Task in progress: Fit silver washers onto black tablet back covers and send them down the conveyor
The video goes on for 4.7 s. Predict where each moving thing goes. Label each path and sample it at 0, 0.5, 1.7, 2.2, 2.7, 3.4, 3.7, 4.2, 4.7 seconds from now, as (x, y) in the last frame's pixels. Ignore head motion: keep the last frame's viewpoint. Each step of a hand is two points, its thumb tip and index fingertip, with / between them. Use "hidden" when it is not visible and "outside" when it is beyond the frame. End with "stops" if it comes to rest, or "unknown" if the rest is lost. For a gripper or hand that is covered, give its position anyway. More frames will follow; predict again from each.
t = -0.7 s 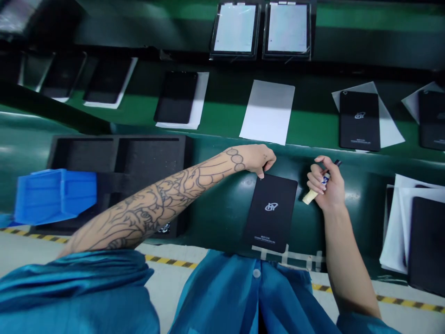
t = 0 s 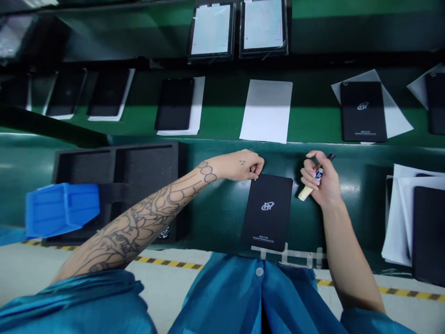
black pen-like tool with cream tip: (316, 176) (315, 177) (247, 176) (234, 180) (241, 177) (244, 176) (247, 179) (302, 183) (307, 230)
small silver washer: (254, 177) hidden hidden hidden hidden hidden hidden (237, 179) (260, 173)
left hand: (257, 176)/(255, 178) (253, 177)/(259, 172) (158, 186)/(162, 186) (160, 202)/(163, 199) (157, 200)/(162, 199) (142, 208)/(147, 205) (141, 211)/(145, 210) (133, 211)/(135, 210) (257, 221)/(264, 229)
right hand: (316, 154)/(310, 158) (316, 155)/(310, 158) (251, 156)/(260, 181) (226, 171)/(250, 187) (238, 170)/(253, 185) (241, 165)/(254, 183) (244, 168)/(254, 186) (332, 158)/(304, 189) (289, 227)/(292, 215)

